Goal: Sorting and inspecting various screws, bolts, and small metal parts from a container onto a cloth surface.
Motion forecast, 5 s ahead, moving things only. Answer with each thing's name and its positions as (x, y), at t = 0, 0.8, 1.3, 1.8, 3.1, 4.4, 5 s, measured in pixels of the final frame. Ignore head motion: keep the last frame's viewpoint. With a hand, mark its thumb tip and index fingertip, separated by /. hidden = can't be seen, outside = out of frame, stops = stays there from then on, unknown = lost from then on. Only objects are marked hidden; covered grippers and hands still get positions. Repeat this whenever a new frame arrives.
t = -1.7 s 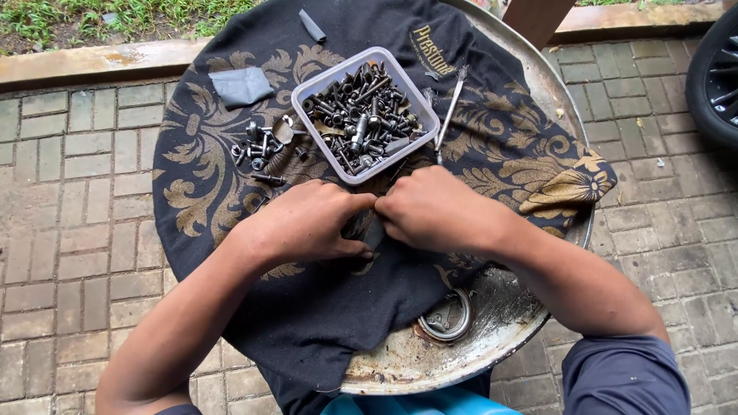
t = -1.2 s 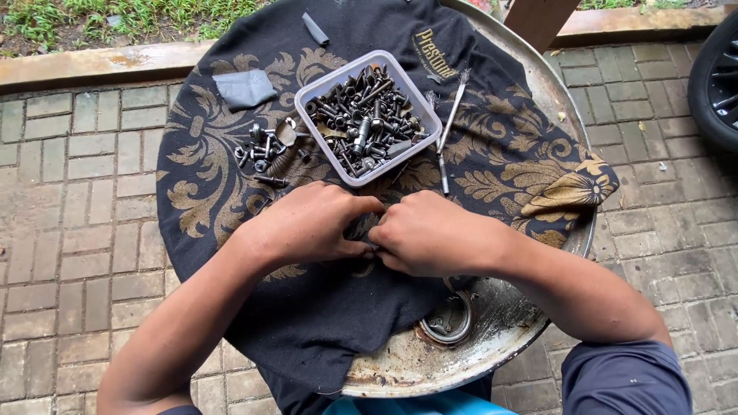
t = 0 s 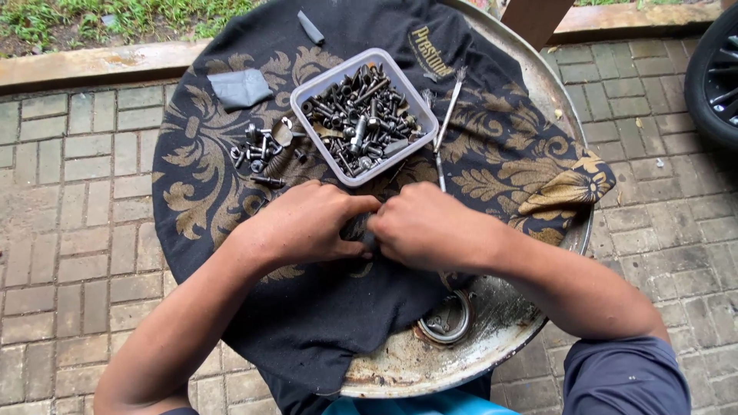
right hand: (384, 237)/(395, 238) (393, 227)/(401, 222) (384, 248)/(394, 241) stops

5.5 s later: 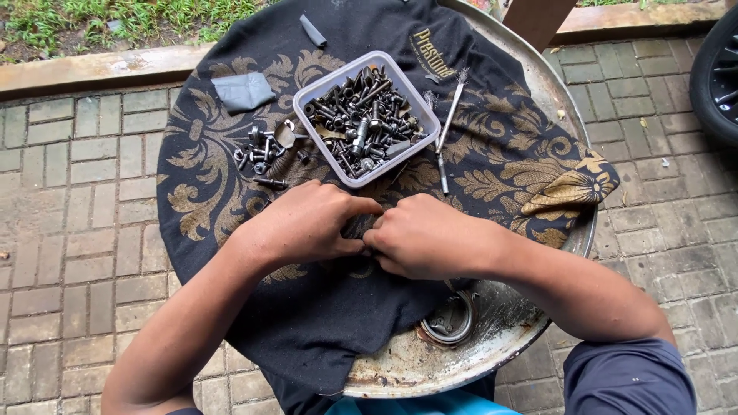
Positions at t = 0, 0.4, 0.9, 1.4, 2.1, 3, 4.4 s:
right hand: (384, 258)/(393, 248) (390, 235)/(400, 228) (382, 252)/(389, 249) (394, 238)/(398, 228) (383, 250)/(391, 247) (385, 257)/(391, 248) (391, 238)/(395, 232)

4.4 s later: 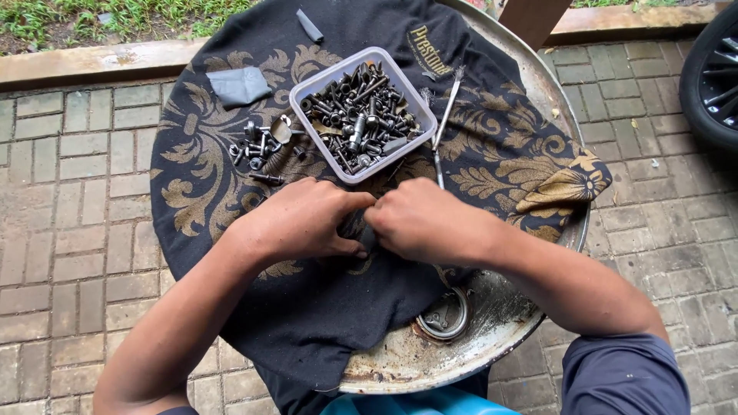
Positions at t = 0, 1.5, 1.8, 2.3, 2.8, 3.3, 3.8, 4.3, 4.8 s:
left hand: (362, 252)/(366, 214) (361, 252)/(360, 227) (362, 254)/(356, 229) (361, 253)/(357, 227) (362, 254)/(365, 225) (361, 251)/(363, 223) (363, 254)/(362, 224) (362, 251)/(369, 219) (360, 251)/(362, 223)
right hand: (387, 234)/(391, 228) (373, 243)/(389, 239) (372, 242)/(391, 242) (371, 238)/(391, 244) (377, 221)/(394, 223) (372, 223)/(394, 219) (372, 238)/(389, 239) (374, 240)/(392, 240) (381, 222)/(396, 220)

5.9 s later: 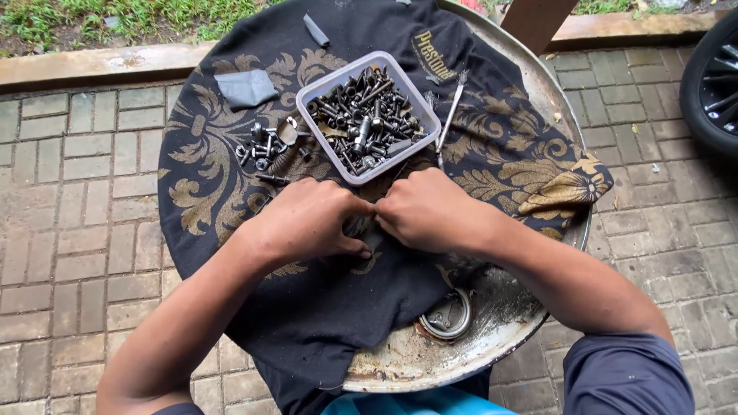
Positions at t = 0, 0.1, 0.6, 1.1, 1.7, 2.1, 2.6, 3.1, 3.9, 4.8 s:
right hand: (381, 220)/(400, 215) (376, 227)/(395, 229) (381, 220)/(400, 215) (378, 237)/(392, 235) (377, 236)/(393, 237) (382, 219)/(399, 216) (380, 233)/(395, 228) (378, 244)/(394, 238) (384, 220)/(396, 222) (378, 227)/(394, 230)

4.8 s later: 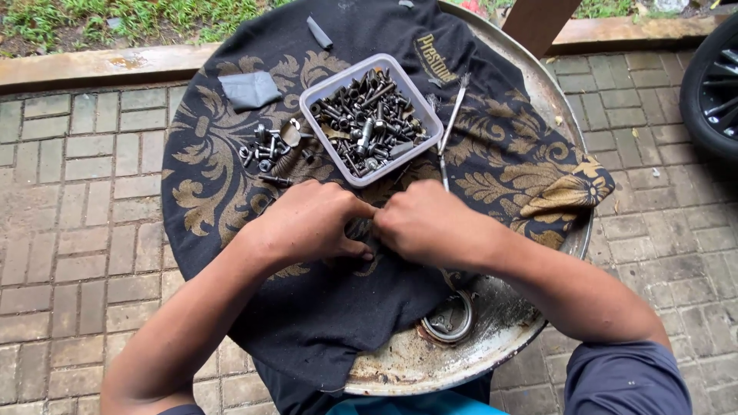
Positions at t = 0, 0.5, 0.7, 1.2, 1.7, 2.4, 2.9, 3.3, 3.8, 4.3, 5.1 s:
small Phillips-head screw: hidden hidden hidden hidden hidden hidden hidden hidden hidden (390, 210) (394, 193)
right hand: (380, 229)/(396, 232) (387, 218)/(400, 222) (383, 224)/(398, 228) (383, 241)/(392, 237) (384, 238)/(396, 238) (390, 217)/(403, 217) (388, 221)/(400, 222) (387, 233)/(399, 231) (387, 222)/(400, 229) (399, 201)/(399, 205) (403, 185)/(386, 207)

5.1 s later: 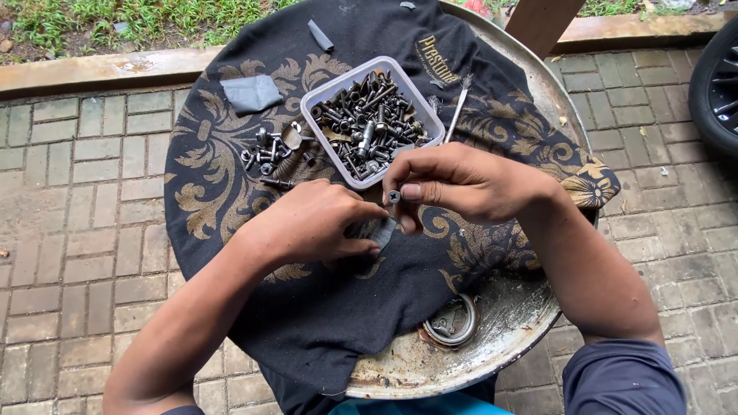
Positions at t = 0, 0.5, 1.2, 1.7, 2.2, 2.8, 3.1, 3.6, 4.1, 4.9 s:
small Phillips-head screw: (393, 197) (389, 200) (385, 203) (369, 199) (358, 199) (328, 265) (337, 242) (331, 247) (325, 252) (361, 160)
left hand: (375, 250)/(377, 222) (365, 231)/(366, 214) (380, 212)/(378, 201) (376, 204)/(355, 209) (340, 197)/(340, 164) (306, 124)/(277, 82) (306, 133)/(281, 91) (313, 149)/(300, 110) (282, 134)/(277, 104) (360, 189)/(359, 151)
right hand: (402, 189)/(385, 211) (411, 196)/(406, 198) (397, 194)/(386, 200) (367, 207)/(356, 206) (370, 197)/(358, 197) (343, 268)/(331, 251) (351, 240)/(337, 231) (350, 213)/(337, 208) (336, 245)/(329, 243) (373, 166)/(368, 154)

